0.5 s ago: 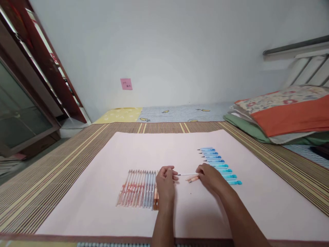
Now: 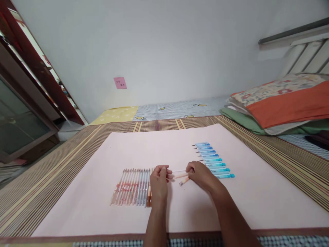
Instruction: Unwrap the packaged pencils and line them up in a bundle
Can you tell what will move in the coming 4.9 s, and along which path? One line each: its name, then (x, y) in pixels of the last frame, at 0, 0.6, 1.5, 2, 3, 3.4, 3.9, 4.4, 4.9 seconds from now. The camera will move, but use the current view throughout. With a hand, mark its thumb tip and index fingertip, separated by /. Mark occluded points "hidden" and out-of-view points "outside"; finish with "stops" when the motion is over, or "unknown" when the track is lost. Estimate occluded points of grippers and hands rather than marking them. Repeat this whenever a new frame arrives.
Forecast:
thin white pen refill: (179, 172) (179, 167) (178, 157) (177, 157) (176, 158) (174, 159) (175, 159) (176, 159) (178, 159)
pale peach pen barrel: (179, 176) (174, 172) (160, 165) (160, 165) (162, 166) (164, 164) (166, 164) stops
left hand: (165, 166)/(168, 167) (170, 165)/(170, 166) (157, 167)/(159, 165) (157, 166)/(158, 166) (159, 166)/(160, 166) (162, 166)/(162, 161) (162, 166)/(163, 164) (165, 166)/(164, 164) (166, 166)/(165, 165)
right hand: (192, 174)/(188, 174) (181, 169)/(182, 170) (184, 158)/(184, 159) (187, 149)/(185, 152) (184, 152)/(183, 155) (185, 151)/(180, 154) (181, 152)/(179, 158) (183, 151)/(180, 156) (185, 151)/(182, 155)

